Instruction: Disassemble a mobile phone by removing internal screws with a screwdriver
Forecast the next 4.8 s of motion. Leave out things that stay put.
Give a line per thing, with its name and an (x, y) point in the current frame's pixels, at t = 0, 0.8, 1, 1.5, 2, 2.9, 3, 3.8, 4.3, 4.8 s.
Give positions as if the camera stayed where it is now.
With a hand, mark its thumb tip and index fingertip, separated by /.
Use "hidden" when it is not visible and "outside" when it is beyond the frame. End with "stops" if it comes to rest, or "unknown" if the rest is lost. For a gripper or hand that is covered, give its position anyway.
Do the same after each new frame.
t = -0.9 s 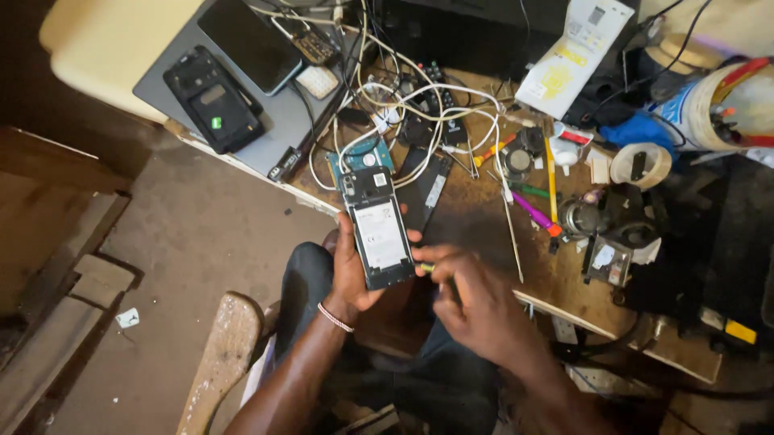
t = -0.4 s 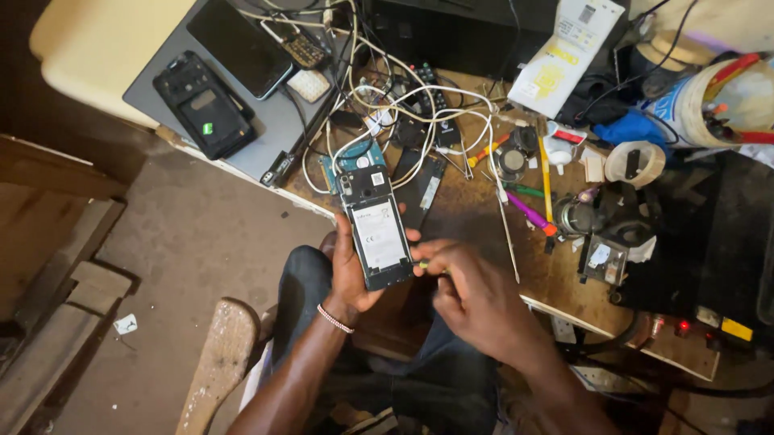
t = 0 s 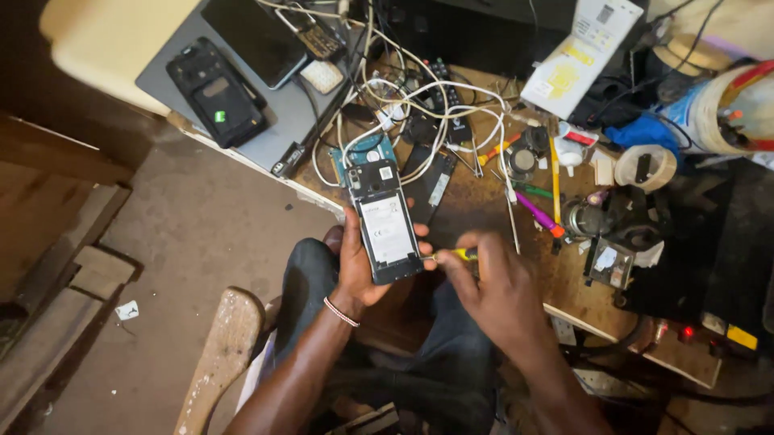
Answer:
yellow and black screwdriver: (458, 255) (442, 214) (433, 218) (453, 278) (441, 285) (437, 274) (425, 278) (425, 276) (426, 272) (428, 269)
right hand: (444, 260)/(465, 249) (442, 217)/(448, 213) (436, 228)/(438, 226) (452, 279)/(466, 266) (435, 288)/(444, 273) (431, 281)/(445, 269) (434, 289)/(433, 276) (427, 286)/(427, 272) (424, 282)/(428, 270) (436, 284)/(434, 270)

